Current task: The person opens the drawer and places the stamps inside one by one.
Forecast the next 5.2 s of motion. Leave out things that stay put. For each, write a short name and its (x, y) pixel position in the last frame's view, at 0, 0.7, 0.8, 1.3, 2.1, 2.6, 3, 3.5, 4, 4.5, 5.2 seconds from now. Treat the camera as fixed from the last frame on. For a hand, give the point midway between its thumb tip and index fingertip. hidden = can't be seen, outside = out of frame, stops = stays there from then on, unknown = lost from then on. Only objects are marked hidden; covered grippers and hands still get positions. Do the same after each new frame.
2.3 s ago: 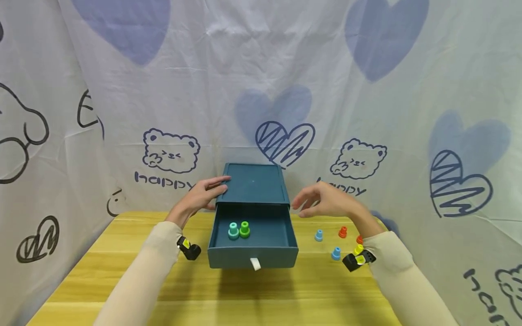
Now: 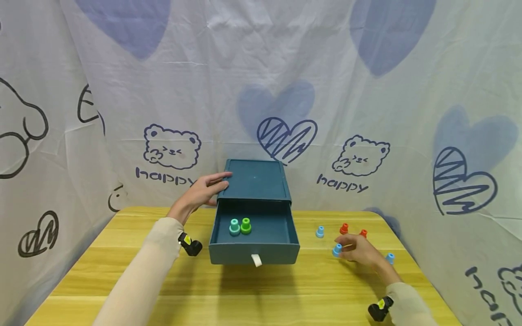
blue stamp: (337, 250) (336, 250) (336, 249) (330, 242) (322, 227) (318, 220) (309, 212) (293, 209) (278, 214) (271, 216) (267, 223)
right hand: (332, 245) (330, 246) (330, 246) (323, 238) (315, 225) (312, 218) (304, 211) (289, 208) (275, 212) (269, 215) (265, 219)

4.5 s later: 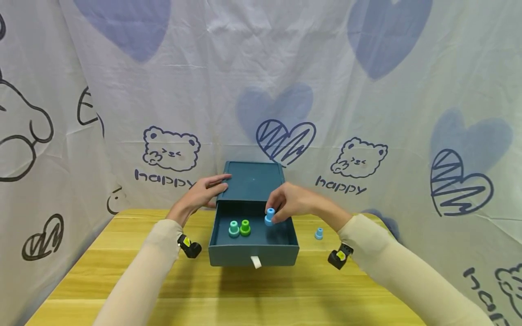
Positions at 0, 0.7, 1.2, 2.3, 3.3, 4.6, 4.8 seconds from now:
blue stamp: (270, 217) (266, 224) (268, 229) stops
teal drawer with white pull tab: (254, 247) (254, 247) (254, 247) (254, 247) (254, 247) (251, 235) (252, 233)
right hand: (268, 216) (264, 220) (266, 219) (267, 231) (256, 265) (248, 244) (251, 242)

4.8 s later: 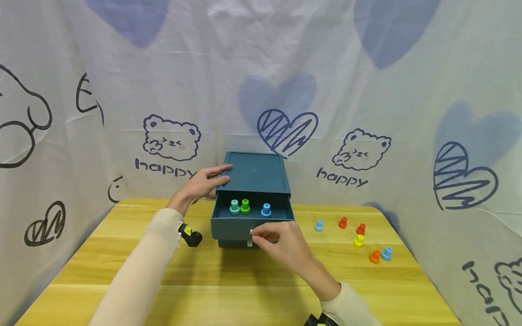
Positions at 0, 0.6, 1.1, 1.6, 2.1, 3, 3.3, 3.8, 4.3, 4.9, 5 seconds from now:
teal drawer with white pull tab: (252, 224) (252, 212) (253, 207) (252, 205) stops
right hand: (250, 233) (250, 220) (250, 214) (250, 208) (251, 206) (263, 219) (273, 219) (259, 223) (249, 224) (249, 227) (249, 228)

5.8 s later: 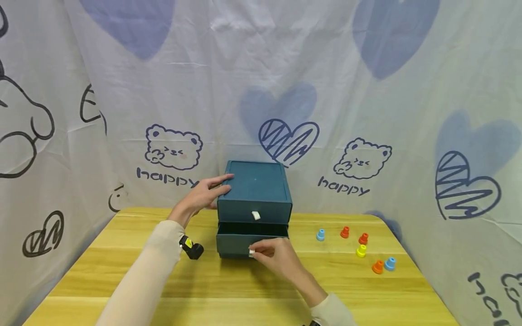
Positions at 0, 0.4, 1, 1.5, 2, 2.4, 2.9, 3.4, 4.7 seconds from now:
teal drawer with white pull tab: (252, 240) (252, 243) (251, 250) (252, 255) (253, 259) (253, 261) (252, 262) (252, 270) (253, 271)
right hand: (249, 247) (249, 252) (249, 261) (250, 268) (250, 272) (250, 275) (250, 277) (249, 287) (304, 231)

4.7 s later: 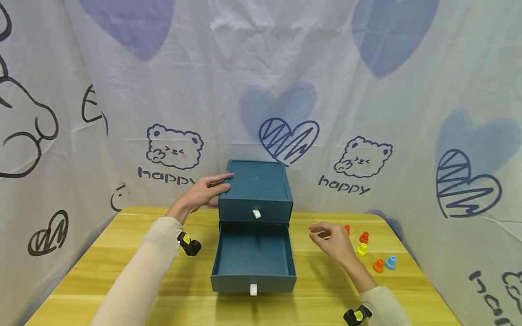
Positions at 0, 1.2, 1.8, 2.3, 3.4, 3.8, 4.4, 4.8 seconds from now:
light blue stamp: hidden (321, 232) (320, 234) (319, 235) (312, 234) stops

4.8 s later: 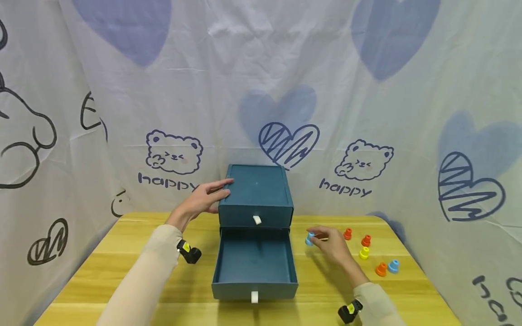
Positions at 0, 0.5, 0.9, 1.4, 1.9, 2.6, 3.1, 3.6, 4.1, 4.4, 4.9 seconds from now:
light blue stamp: (310, 239) (306, 238) (303, 238) (299, 236) (294, 235) (276, 239) (263, 242) (248, 243) (237, 248) (235, 252) (233, 256)
right hand: (305, 230) (301, 230) (298, 229) (294, 229) (289, 229) (270, 233) (258, 235) (245, 238) (234, 243) (233, 246) (230, 249)

